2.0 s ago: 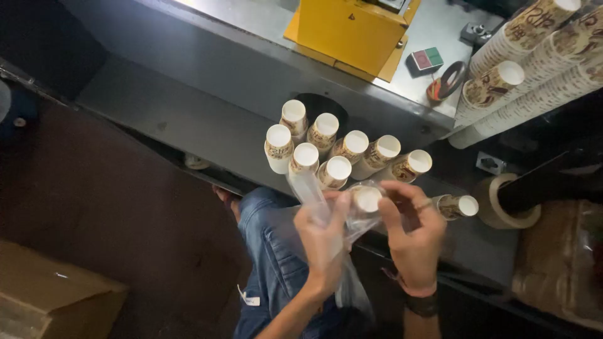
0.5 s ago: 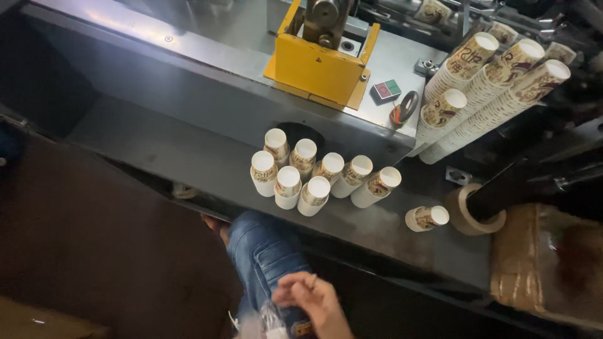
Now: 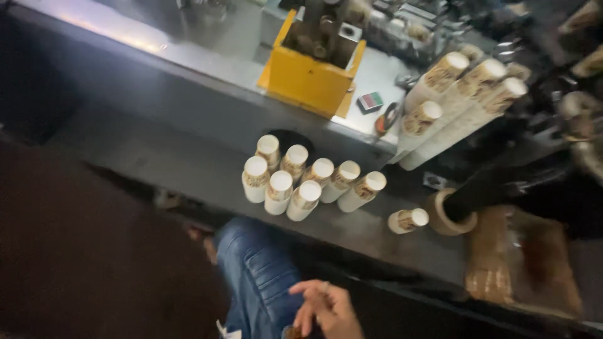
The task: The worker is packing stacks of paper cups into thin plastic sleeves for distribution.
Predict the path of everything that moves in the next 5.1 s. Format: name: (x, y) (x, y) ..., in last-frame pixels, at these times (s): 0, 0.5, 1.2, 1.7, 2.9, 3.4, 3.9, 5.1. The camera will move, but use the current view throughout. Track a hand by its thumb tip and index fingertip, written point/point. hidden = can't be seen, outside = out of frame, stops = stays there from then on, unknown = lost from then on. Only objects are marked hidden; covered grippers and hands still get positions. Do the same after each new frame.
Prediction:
bundle of clear plastic sleeves: hidden (254, 252) (270, 252) (157, 253) (287, 257) (286, 258) (278, 258) (288, 259)
long stack of printed paper cups: hidden outside outside (216, 312) (351, 205) (356, 203) (373, 207) (360, 218)
right hand: (308, 290)/(295, 295) outside outside outside (293, 231)/(311, 198) (295, 223)/(309, 195) (311, 222)/(326, 192) (330, 234)/(352, 205)

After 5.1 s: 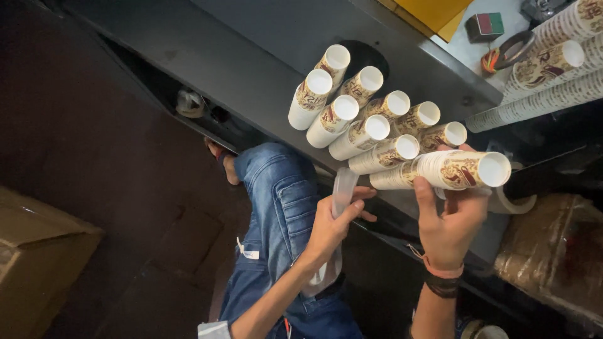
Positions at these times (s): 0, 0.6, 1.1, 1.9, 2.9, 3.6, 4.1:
bundle of clear plastic sleeves: (342, 196) (342, 196) (347, 193) (350, 188) stops
long stack of printed paper cups: (457, 170) (541, 205) (439, 194) (441, 186) (445, 183) (447, 202) (443, 201)
short printed paper cup stack: (474, 184) (474, 184) (408, 195) (409, 187) stops
printed paper cup stack: (394, 176) (409, 169) stops
left hand: (362, 204)/(370, 192) (360, 201)/(367, 199) (366, 199)/(371, 198) (371, 195)/(374, 194) stops
right hand: (417, 180)/(459, 152) (498, 196)/(557, 187) (397, 195)/(422, 188) (575, 64)/outside (431, 187)/(459, 168) (431, 202)/(458, 195) (428, 201)/(464, 189)

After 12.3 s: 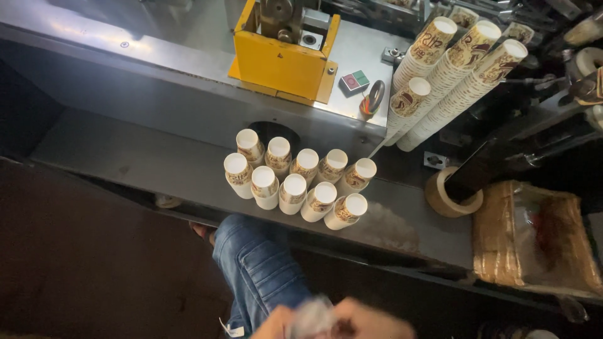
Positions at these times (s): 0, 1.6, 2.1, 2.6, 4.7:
clear plastic sleeve: (313, 318) (270, 317) hidden hidden hidden
right hand: (337, 328)/(333, 313) (287, 313)/(282, 312) (272, 325)/(258, 318) (263, 314)/(255, 321) (316, 327)/(315, 326)

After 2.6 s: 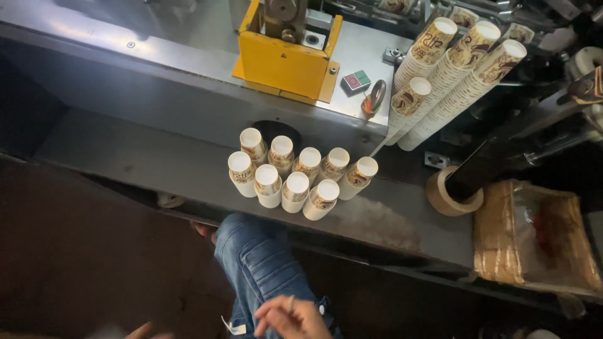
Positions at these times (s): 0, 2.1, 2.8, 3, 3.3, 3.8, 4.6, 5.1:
bundle of clear plastic sleeves: hidden (281, 296) (280, 236) (277, 229) (285, 220) (289, 241) hidden hidden
printed paper cup stack: (321, 199) (321, 199) (327, 217) (325, 217) (331, 218) (327, 227) hidden hidden
clear plastic sleeve: hidden (302, 331) (326, 245) (315, 242) (326, 214) (334, 249) (282, 310) hidden
left hand: (179, 319)/(187, 317) (296, 302)/(300, 310) (306, 227)/(307, 225) (308, 224)/(308, 214) (319, 219)/(319, 210) (307, 234)/(312, 236) unknown
right hand: (271, 307)/(263, 314) (323, 317)/(322, 317) (346, 211)/(342, 200) (347, 200)/(342, 186) (334, 195)/(337, 181) (315, 238)/(321, 207) (299, 274)/(286, 290) (278, 311)/(271, 307)

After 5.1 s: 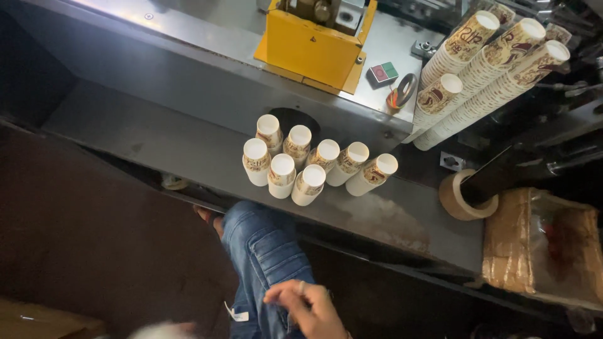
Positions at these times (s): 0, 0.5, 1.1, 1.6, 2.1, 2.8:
bundle of clear plastic sleeves: hidden (235, 304) (250, 296) (255, 290) (237, 287) hidden
clear plastic sleeve: hidden hidden (269, 308) (281, 299) (261, 308) (301, 323)
right hand: (279, 302)/(272, 297) (249, 334)/(249, 304) (274, 305)/(281, 304) (289, 290)/(295, 299) (285, 293)/(275, 279) unknown

